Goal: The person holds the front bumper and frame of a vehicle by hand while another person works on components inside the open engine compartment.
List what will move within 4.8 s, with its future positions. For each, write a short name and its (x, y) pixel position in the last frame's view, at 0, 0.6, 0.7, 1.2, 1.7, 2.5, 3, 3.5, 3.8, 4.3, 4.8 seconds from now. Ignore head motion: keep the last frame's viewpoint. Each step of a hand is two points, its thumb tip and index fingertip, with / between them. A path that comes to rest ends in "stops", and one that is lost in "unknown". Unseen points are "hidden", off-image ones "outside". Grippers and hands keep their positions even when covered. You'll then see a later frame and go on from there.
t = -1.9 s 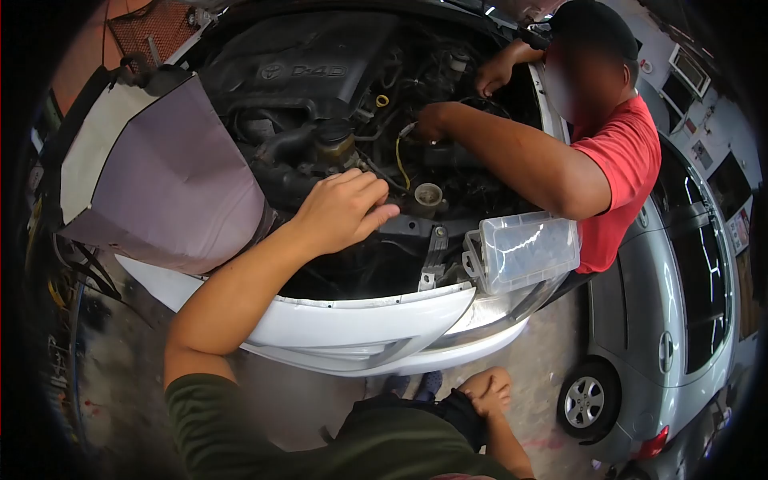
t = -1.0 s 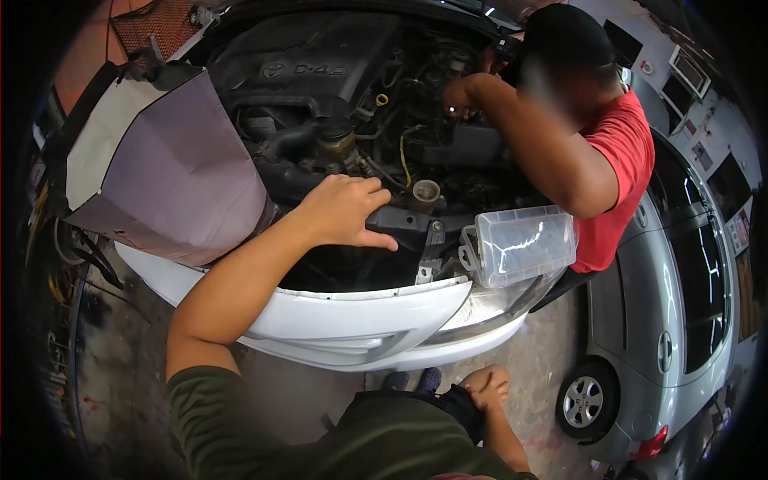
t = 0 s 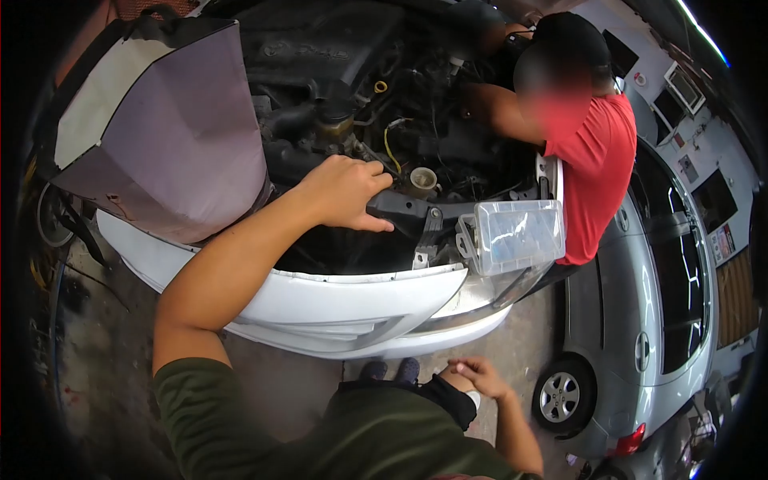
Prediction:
right hand: (457, 369)/(453, 359) outside outside (467, 354)/(464, 350) (443, 411)/(460, 407) (444, 403)/(468, 400) stops

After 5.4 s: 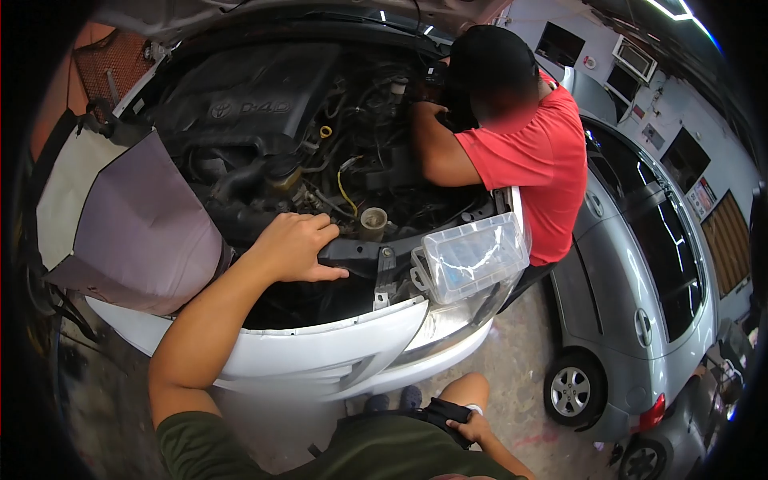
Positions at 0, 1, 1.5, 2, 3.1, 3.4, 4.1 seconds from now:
right hand: (446, 422)/(470, 418) (445, 424)/(471, 419) (445, 421)/(469, 415) (445, 421)/(470, 416) (445, 424)/(468, 418) (443, 422)/(467, 416) (424, 420)/(433, 409)

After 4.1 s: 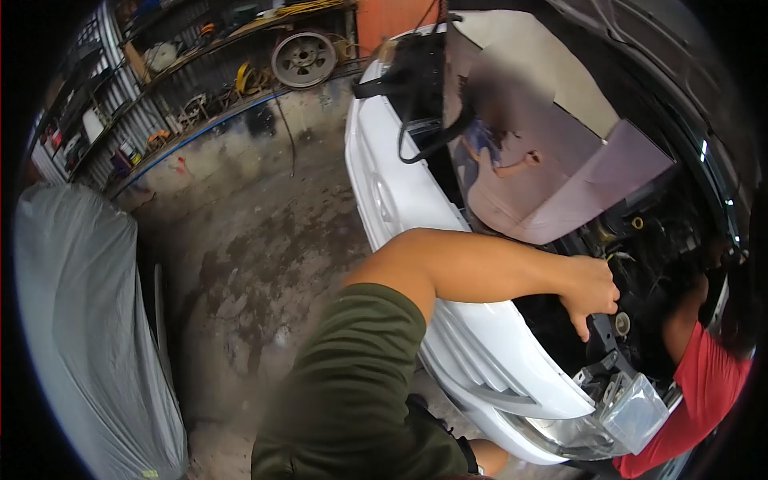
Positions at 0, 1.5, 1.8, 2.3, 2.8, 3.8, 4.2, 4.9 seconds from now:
left hand: (580, 338)/(598, 306) (582, 334)/(607, 305) (587, 342)/(612, 316) (594, 341)/(612, 316) (595, 340)/(614, 315) (588, 337)/(610, 315) (588, 336)/(613, 313) (582, 339)/(606, 316)
right hand: (452, 458)/(460, 459) (537, 397)/(555, 401) (543, 393)/(557, 399) (544, 397)/(556, 403) stops

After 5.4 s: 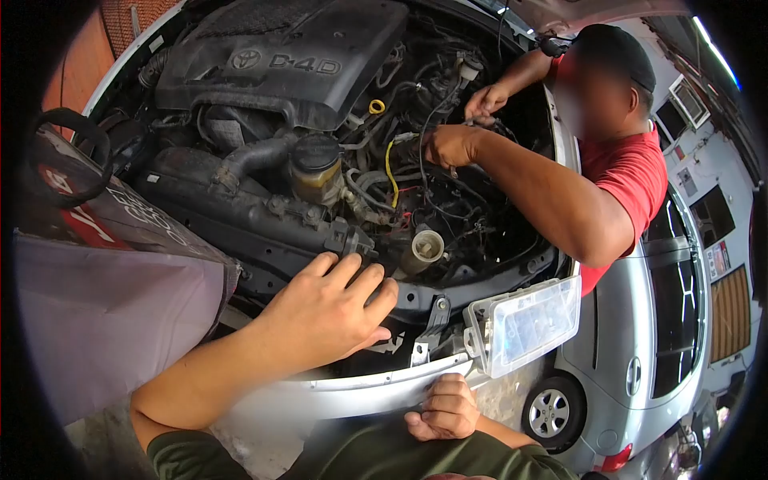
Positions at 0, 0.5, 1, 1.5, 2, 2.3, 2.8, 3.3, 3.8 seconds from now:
left hand: (378, 339)/(385, 291) (378, 339)/(385, 292) (379, 339)/(386, 291) (367, 325)/(385, 303) (381, 329)/(385, 319) (378, 338)/(372, 334) (397, 344)/(396, 324) (397, 351)/(414, 326) (403, 360)/(440, 359)

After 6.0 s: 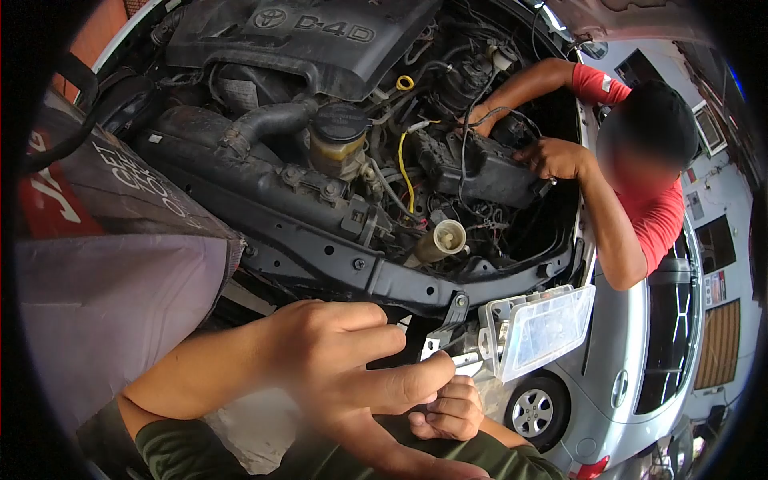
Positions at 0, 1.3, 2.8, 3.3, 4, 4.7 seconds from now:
left hand: (425, 397)/(465, 460) (390, 339)/(403, 299) (397, 332)/(399, 303) (398, 333)/(399, 301) (395, 340)/(412, 296) (391, 340)/(420, 291)

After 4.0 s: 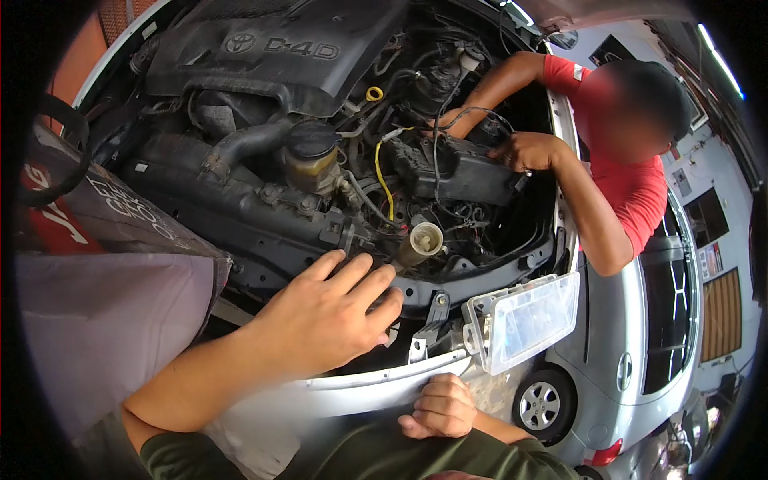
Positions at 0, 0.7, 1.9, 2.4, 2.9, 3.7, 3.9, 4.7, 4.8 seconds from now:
right hand: (395, 414)/(414, 413) (387, 401)/(403, 407) (392, 403)/(408, 407) (388, 402)/(404, 407) (390, 403)/(405, 407) (396, 397)/(407, 408) stops

